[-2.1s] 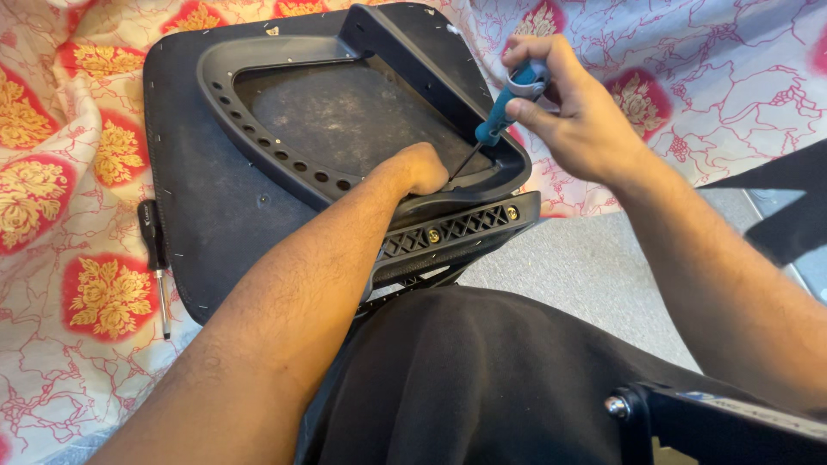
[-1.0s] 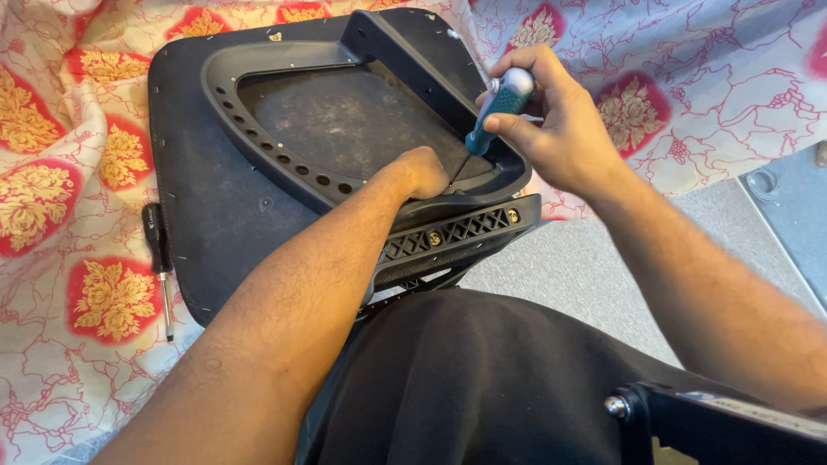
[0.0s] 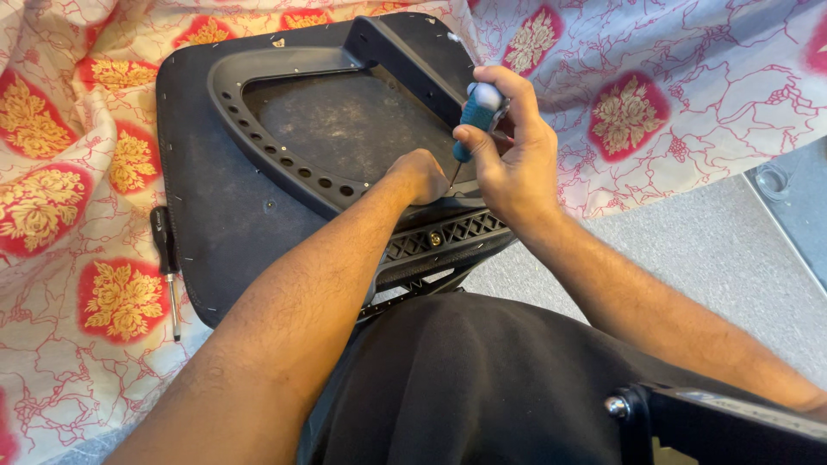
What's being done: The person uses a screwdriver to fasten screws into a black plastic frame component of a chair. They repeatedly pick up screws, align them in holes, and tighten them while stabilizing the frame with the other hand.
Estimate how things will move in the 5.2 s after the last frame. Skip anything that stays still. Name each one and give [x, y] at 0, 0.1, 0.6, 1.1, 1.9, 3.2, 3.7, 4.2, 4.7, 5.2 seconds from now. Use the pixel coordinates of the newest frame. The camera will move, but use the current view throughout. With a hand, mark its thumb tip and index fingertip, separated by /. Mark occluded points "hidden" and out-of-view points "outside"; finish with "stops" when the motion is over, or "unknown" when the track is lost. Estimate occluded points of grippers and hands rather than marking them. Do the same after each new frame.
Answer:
teal-handled screwdriver: [470, 133] [471, 133] [519, 120] [556, 176] [424, 237] [508, 227] stops
black plastic armrest frame: [315, 180] [315, 178] [312, 186] [309, 192] [293, 163] [299, 160] [305, 157] stops
left hand: [443, 187]/[440, 187] [443, 188]/[440, 189] [439, 187]/[438, 182] [312, 177]/[240, 160] [266, 144]/[237, 128] [254, 181]/[248, 180] [451, 197]/[449, 194] [451, 202]/[452, 195] [448, 206]/[441, 192] [449, 199]/[441, 186]
right hand: [456, 133]/[480, 77] [456, 131]/[490, 74] [523, 105]/[586, 49] [548, 128]/[573, 81] [397, 241]/[397, 200] [497, 176]/[490, 179] stops

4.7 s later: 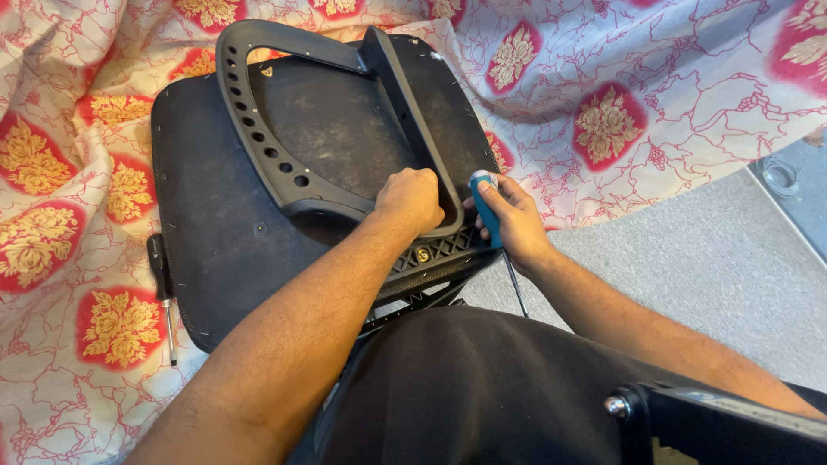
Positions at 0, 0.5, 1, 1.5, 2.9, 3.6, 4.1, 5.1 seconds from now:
teal-handled screwdriver: [495, 232] [496, 232] [494, 231] [498, 215] [479, 164] [474, 176] [474, 183] [491, 184]
left hand: [435, 216]/[427, 202] [435, 209]/[428, 196] [436, 213]/[430, 202] [443, 243]/[419, 204] [424, 250]/[429, 204] stops
right hand: [483, 184]/[475, 182] [485, 184]/[478, 182] [487, 184]/[477, 183] [504, 173]/[501, 151] [482, 164]/[517, 110] [484, 190]/[504, 133] [467, 178]/[496, 131] [484, 183]/[511, 147]

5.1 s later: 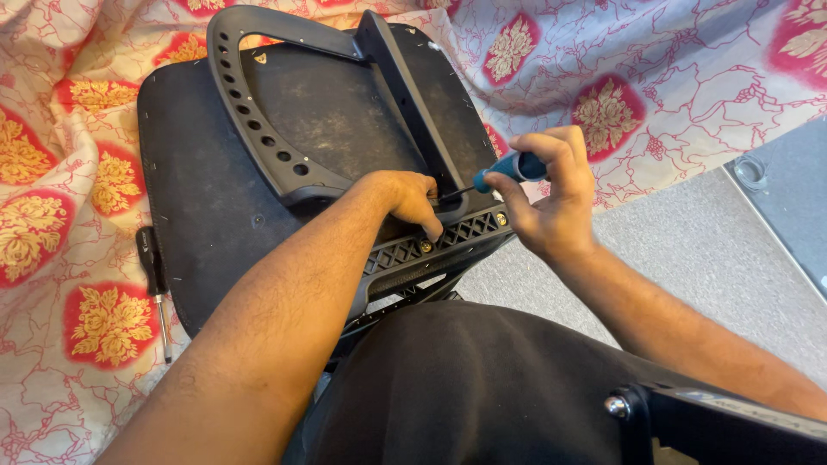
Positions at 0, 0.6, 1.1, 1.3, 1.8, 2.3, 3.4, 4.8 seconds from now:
teal-handled screwdriver: [495, 177] [475, 159] [475, 157] [470, 153] [483, 165] [503, 183] [470, 204] [466, 195]
black plastic armrest frame: [289, 161] [286, 164] [288, 165] [288, 163] [285, 167] [284, 171] [239, 258] [236, 278]
left hand: [428, 240]/[430, 200] [428, 240]/[429, 201] [430, 243]/[431, 201] [430, 241]/[431, 199] [429, 242]/[429, 198] [438, 240]/[432, 197] [435, 202]/[393, 174] [419, 197]/[377, 160]
right hand: [487, 176]/[516, 139] [467, 176]/[486, 125] [458, 137]/[487, 88] [472, 160]/[477, 114] [475, 141]/[505, 104] [513, 183]/[527, 164] [477, 217]/[490, 200] [475, 206]/[476, 198]

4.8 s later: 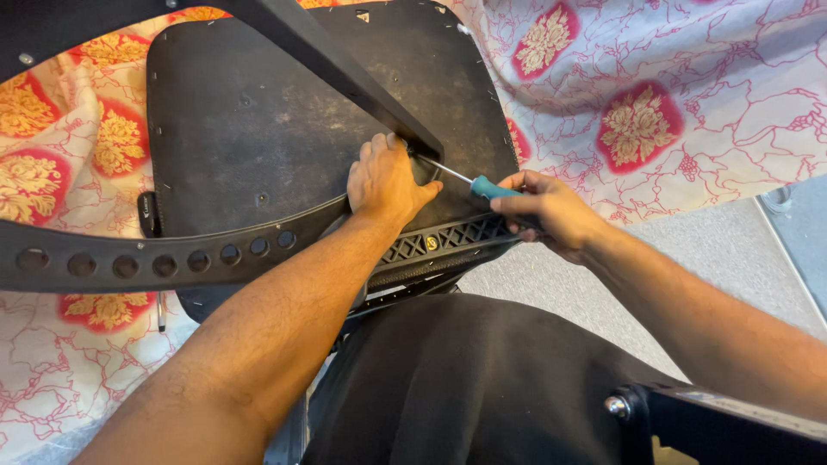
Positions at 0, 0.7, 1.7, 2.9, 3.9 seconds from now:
teal-handled screwdriver: [486, 189] [485, 199] [477, 193] [469, 189] [469, 184]
right hand: [494, 201]/[495, 193] [502, 200]/[492, 202] [490, 199]/[482, 201] [482, 198]/[477, 199] [481, 206]/[479, 178]

